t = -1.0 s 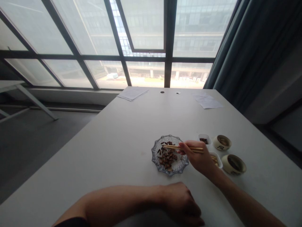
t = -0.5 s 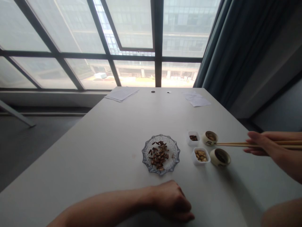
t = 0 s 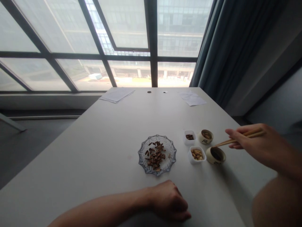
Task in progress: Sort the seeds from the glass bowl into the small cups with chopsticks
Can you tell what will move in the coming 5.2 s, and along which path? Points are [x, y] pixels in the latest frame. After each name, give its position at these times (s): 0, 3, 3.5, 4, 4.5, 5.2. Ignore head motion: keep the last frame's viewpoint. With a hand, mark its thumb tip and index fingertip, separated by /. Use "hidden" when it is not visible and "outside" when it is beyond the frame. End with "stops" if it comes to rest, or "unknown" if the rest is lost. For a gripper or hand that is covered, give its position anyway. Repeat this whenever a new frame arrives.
pair of wooden chopsticks: hidden hidden [173, 149] [181, 145] [183, 147] [177, 154]

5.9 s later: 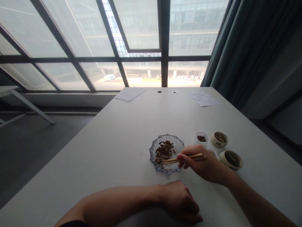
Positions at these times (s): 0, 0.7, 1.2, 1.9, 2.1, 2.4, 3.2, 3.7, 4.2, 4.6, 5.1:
pair of wooden chopsticks: [184, 160] [189, 151] [193, 146] [194, 146] [220, 135] [236, 132] [187, 147] [225, 133] [225, 138] [193, 147] [209, 140]
left hand: [200, 225]/[184, 212] [201, 224]/[184, 212] [201, 224]/[184, 211] [200, 224]/[184, 212] [199, 223]/[183, 211] [198, 222]/[183, 210] [199, 224]/[184, 211] [199, 223]/[184, 210] [198, 220]/[211, 207] [197, 225]/[213, 204] outside/[213, 204]
right hand: [177, 154]/[181, 166] [180, 150]/[182, 158] [185, 142]/[184, 151] [187, 139]/[186, 149] [212, 128]/[208, 133] [226, 122]/[225, 128] [180, 144]/[184, 154] [215, 125]/[212, 132] [213, 130]/[212, 137] [185, 143]/[189, 154] [200, 134]/[203, 144]

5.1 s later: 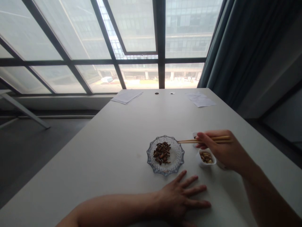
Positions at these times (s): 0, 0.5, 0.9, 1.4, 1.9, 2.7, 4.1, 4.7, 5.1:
pair of wooden chopsticks: [205, 141] [227, 132] [195, 144] [187, 149] [229, 130] [186, 151] [224, 134] [188, 151] [217, 137]
left hand: outside/[211, 205] outside/[211, 204] outside/[211, 205] outside/[211, 204] [195, 226]/[210, 204] [194, 218]/[211, 205] stops
right hand: [196, 134]/[199, 145] [214, 125]/[215, 131] [188, 142]/[190, 150] [180, 144]/[185, 155] [219, 122]/[219, 130] [178, 149]/[183, 159] [212, 126]/[211, 133] [181, 147]/[187, 158] [208, 129]/[206, 135]

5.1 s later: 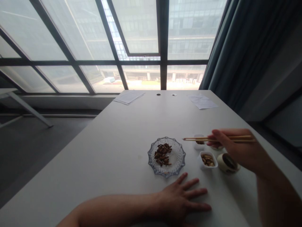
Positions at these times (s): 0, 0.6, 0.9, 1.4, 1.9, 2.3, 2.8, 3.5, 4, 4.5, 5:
pair of wooden chopsticks: [219, 139] [221, 140] [192, 157] [194, 154] [191, 156] [228, 135] [211, 142] [191, 155] [229, 134] [213, 142] [190, 156]
left hand: [194, 223]/[211, 208] [194, 222]/[211, 208] [194, 222]/[211, 208] [194, 221]/[211, 207] [194, 222]/[211, 207] [193, 222]/[211, 208] outside/[212, 208] outside/[211, 208] outside/[211, 208] stops
right hand: [210, 131]/[208, 137] [211, 133]/[210, 139] [183, 154]/[188, 165] [185, 148]/[188, 159] [182, 149]/[189, 163] [218, 126]/[218, 133] [202, 137]/[201, 143] [182, 150]/[187, 161] [218, 125]/[218, 131] [203, 136]/[203, 143] [180, 152]/[187, 163]

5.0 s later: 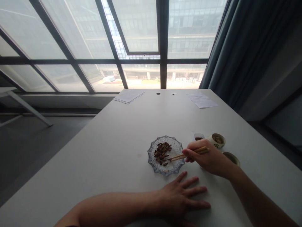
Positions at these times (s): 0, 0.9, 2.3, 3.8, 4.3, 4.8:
pair of wooden chopsticks: [189, 154] [233, 131] [224, 132] [222, 136] [224, 134] [192, 148]
left hand: outside/[211, 206] [194, 222]/[211, 206] [193, 218]/[210, 206] [192, 218]/[210, 206] unknown
right hand: [180, 151]/[187, 162] [221, 123]/[221, 131] [214, 124]/[216, 132] [212, 129]/[210, 137] [213, 129]/[215, 135] [185, 146]/[188, 155]

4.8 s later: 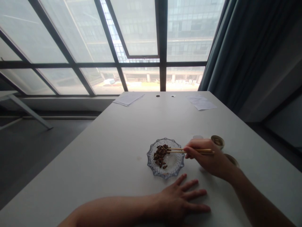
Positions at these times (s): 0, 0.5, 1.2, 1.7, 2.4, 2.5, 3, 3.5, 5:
pair of wooden chopsticks: [191, 151] [185, 154] [229, 135] [194, 150] [188, 150] [188, 150] [198, 146] [233, 136] [223, 137]
right hand: [183, 148]/[187, 158] [178, 149]/[184, 161] [218, 128]/[219, 134] [186, 146]/[190, 155] [180, 145]/[184, 155] [180, 145]/[185, 156] [191, 139]/[194, 148] [222, 128]/[223, 135] [213, 128]/[212, 135]

